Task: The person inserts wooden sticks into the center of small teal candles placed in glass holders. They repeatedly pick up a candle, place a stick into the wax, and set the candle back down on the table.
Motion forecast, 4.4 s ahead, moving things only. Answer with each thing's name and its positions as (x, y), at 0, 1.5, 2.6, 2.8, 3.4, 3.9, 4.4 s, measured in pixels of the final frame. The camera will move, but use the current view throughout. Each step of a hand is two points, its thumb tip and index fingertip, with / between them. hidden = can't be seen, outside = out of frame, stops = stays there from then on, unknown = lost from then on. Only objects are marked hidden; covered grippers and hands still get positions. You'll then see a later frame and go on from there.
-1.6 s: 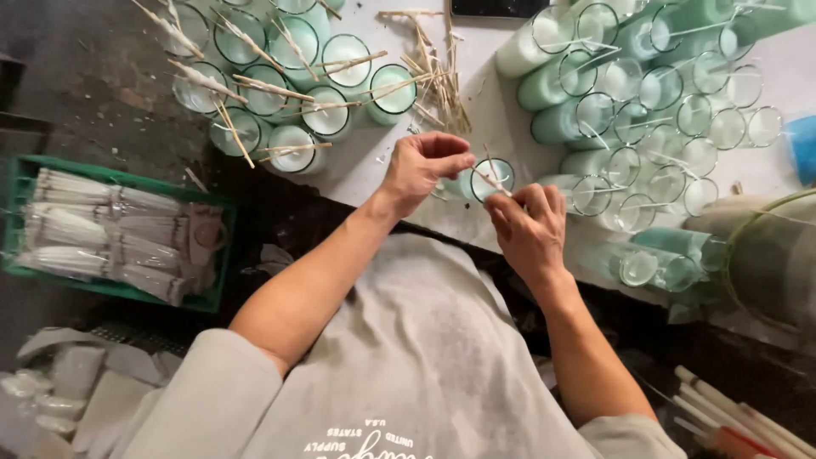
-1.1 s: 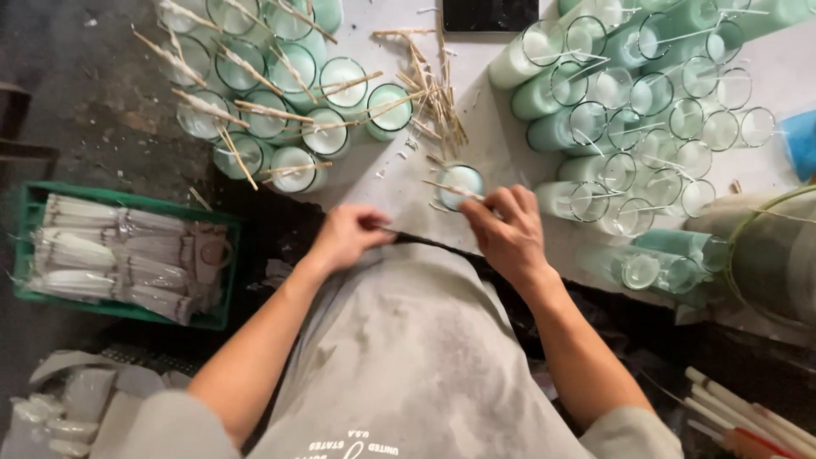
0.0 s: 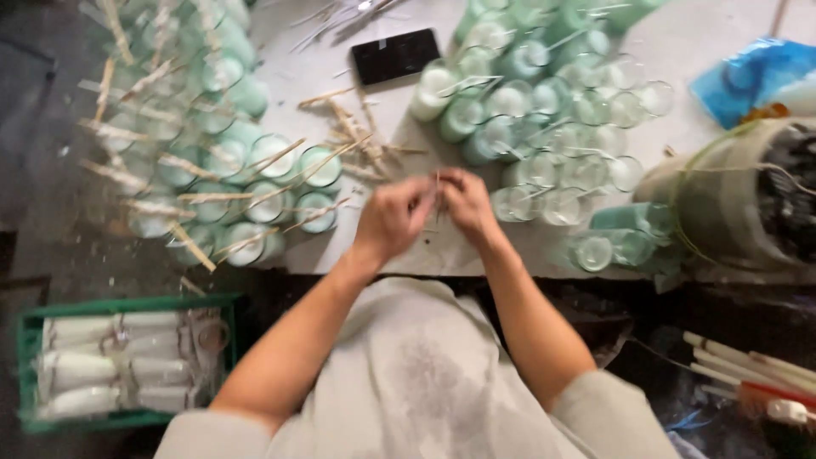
teal candle in glass: (462, 117) (462, 117) (462, 223) (464, 223) (458, 221) (461, 219) (343, 254)
waxy wooden stick: (436, 194) (505, 241) (485, 227) (487, 233) (459, 202) (464, 214) (341, 250)
left hand: (433, 197)/(433, 189) (450, 169)/(440, 164) (481, 208)/(479, 208) (483, 214)/(484, 210) (456, 209)/(462, 201) (449, 214)/(434, 202) (343, 290)/(334, 287)
right hand: (444, 184)/(434, 174) (538, 247)/(543, 242) (501, 250)/(502, 236) (506, 249)/(504, 240) (463, 207)/(470, 193) (459, 243)/(465, 233) (342, 271)/(348, 275)

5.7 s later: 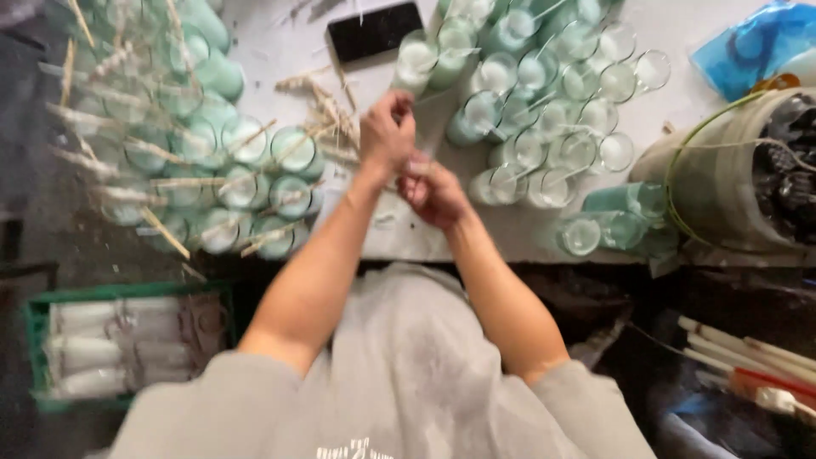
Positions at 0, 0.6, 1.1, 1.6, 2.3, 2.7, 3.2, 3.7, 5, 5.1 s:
whitish candle in glass: (497, 186) (497, 186) (497, 186) (497, 186) (502, 190) (483, 227) (483, 227) (489, 226) (467, 227) (464, 226)
waxy wooden stick: hidden (410, 208) (476, 236) (488, 304) (557, 249) (492, 241) (475, 230) (527, 237) (463, 220) (468, 222)
left hand: (406, 111)/(411, 101) (412, 220)/(415, 211) (443, 264)/(447, 266) (484, 305)/(480, 315) (488, 211)/(487, 214) (487, 239)/(484, 215) (485, 212)/(484, 201) (502, 234)/(503, 227) (450, 218)/(434, 208) (436, 211)/(419, 206)
right hand: (407, 162)/(405, 159) (417, 206)/(419, 195) (498, 205)/(499, 190) (514, 270)/(523, 256) (592, 274)/(610, 282) (528, 255)/(540, 262) (493, 241)/(487, 227) (541, 257)/(539, 248) (468, 244)/(474, 236) (464, 246)/(471, 238)

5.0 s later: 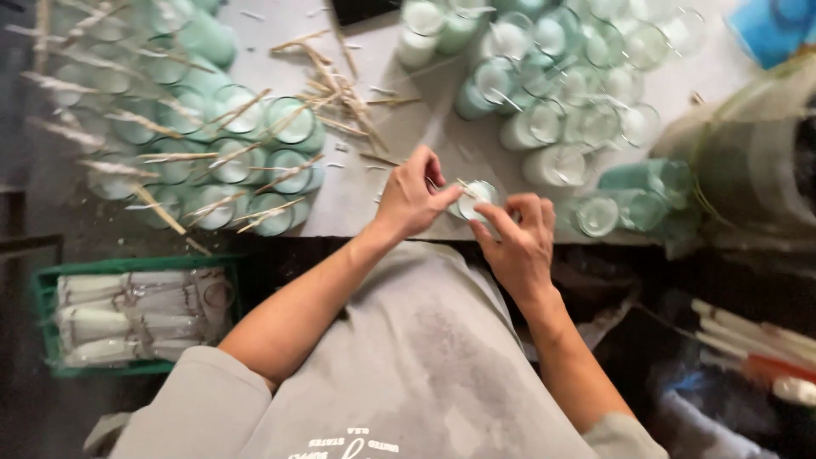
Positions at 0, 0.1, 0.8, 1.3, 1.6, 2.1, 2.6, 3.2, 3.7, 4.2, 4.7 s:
whitish candle in glass: (473, 200) (470, 199) (440, 181) (339, 134) stops
pale blue candle in glass: (487, 89) (487, 89) (487, 89) (487, 89) (487, 89) (487, 89) (487, 89) (487, 89) (488, 113) (488, 180) (488, 180)
waxy wooden stick: (469, 193) (474, 195) (448, 181) (337, 128) stops
waxy wooden stick: hidden hidden hidden hidden hidden (391, 107) (480, 179) (532, 224) (529, 211) (500, 207) (508, 181)
left hand: (456, 190)/(439, 179) (440, 183)/(422, 177) (388, 104)/(406, 93) (230, 173)/(241, 167) (227, 175)/(237, 172) (368, 160)/(366, 155) (498, 198)/(477, 213) (422, 130)/(413, 141) (470, 137)/(467, 145) (503, 189)/(495, 176) (498, 196)/(513, 164)
right hand: (474, 219)/(481, 210) (470, 221)/(478, 213) (443, 197)/(450, 212) (331, 148)/(340, 158) (350, 116)/(353, 113) (398, 127)/(404, 114) (486, 217)/(493, 204) (554, 207)/(545, 213) (533, 236)/(542, 226) (508, 221)/(515, 210) (533, 191)/(527, 183)

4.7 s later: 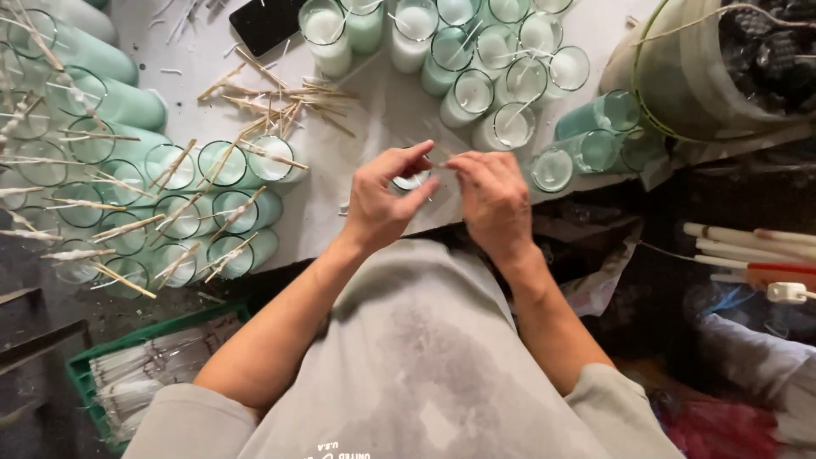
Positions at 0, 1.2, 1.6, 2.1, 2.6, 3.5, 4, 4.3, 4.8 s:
pale blue candle in glass: (411, 175) (397, 171) (394, 170) (326, 199) (287, 201) stops
waxy wooden stick: (437, 163) (396, 163) (403, 164) (325, 197) (280, 197) stops
thin wooden stick: hidden hidden hidden hidden hidden (358, 126) (391, 152) (399, 145) (483, 149)
left hand: (429, 182)/(430, 147) (383, 167)/(381, 160) (298, 156)/(280, 168) (114, 176)/(114, 206) (81, 209)/(80, 236) (356, 183)/(343, 192) (389, 154)/(385, 146) (403, 157)/(403, 143) (444, 122)/(460, 88)
right hand: (457, 168)/(447, 162) (401, 166)/(398, 165) (394, 199)/(390, 180) (330, 223)/(322, 223) (326, 142)/(324, 143) (368, 135)/(375, 129) (403, 176)/(402, 171) (414, 168)/(406, 160) (490, 176)/(485, 170)

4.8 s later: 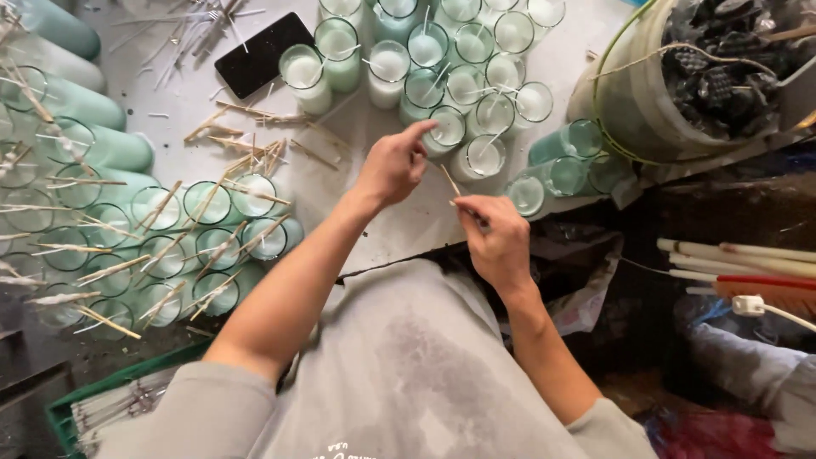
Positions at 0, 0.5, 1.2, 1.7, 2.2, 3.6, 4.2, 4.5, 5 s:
whitish candle in glass: (442, 130) (409, 197) (402, 201) (401, 199) (398, 201) (359, 239) (273, 278) stops
white candle in glass: (388, 73) (388, 73) (388, 73) (388, 73) (388, 73) (388, 73) (388, 73) (388, 73) (372, 85)
thin wooden stick: (451, 182) (422, 199) (390, 203) (388, 201) (388, 205) (352, 242) (261, 280) stops
left hand: (417, 156)/(430, 126) (399, 215)/(403, 208) (387, 203)/(388, 201) (390, 205)/(395, 180) (387, 212)/(400, 176) (190, 227)/(192, 218) (100, 278)/(97, 279) (219, 218)/(215, 213) (369, 109)/(372, 117)
right hand: (460, 207)/(454, 202) (441, 212)/(433, 210) (412, 209)/(404, 207) (404, 207)/(398, 203) (399, 199)/(404, 202) (351, 257)/(355, 217) (315, 214)/(314, 215) (306, 172)/(312, 166) (424, 251)/(425, 245)

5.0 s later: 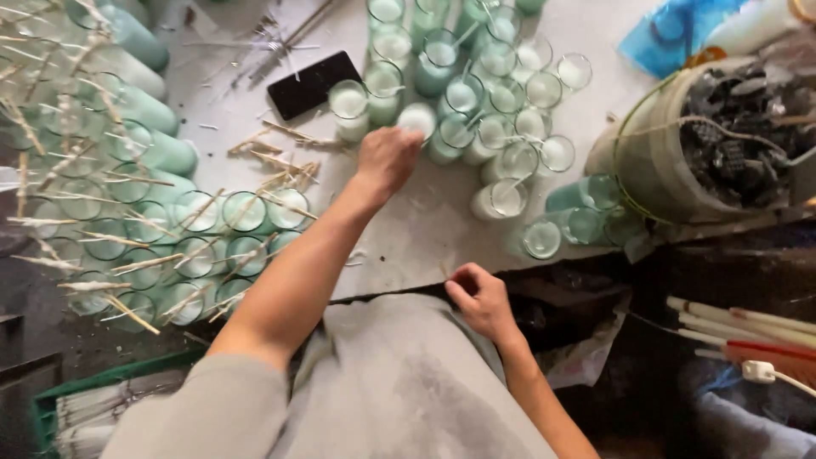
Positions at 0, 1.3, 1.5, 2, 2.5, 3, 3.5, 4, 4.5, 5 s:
white candle in glass: (414, 124) (422, 228) (423, 227) (417, 224) (419, 228) (365, 206) (332, 201) (328, 201) (328, 201) hidden
thin wooden stick: (447, 272) (465, 227) (429, 230) (417, 224) (422, 221) (373, 201) (343, 194) (341, 194) (341, 194) hidden
waxy wooden stick: hidden (308, 140) (308, 140) (308, 140) (308, 140) (308, 140) (308, 140) (308, 140) (337, 153) (376, 169)
left hand: (412, 145)/(413, 152) (416, 234)/(427, 233) (410, 226)/(415, 213) (397, 224)/(414, 196) (411, 224)/(406, 205) (279, 184)/(264, 189) (240, 121)/(255, 117) (282, 121)/(286, 123) (304, 142)/(293, 124) (382, 183)/(378, 174)
right hand: (448, 282)/(449, 277) (470, 229)/(461, 225) (449, 235)/(440, 229) (412, 225)/(414, 221) (421, 227)/(431, 226) (376, 230)/(376, 229) (355, 230)/(343, 215) (410, 235)/(409, 230) (435, 239)/(435, 232) (377, 196)/(380, 176)

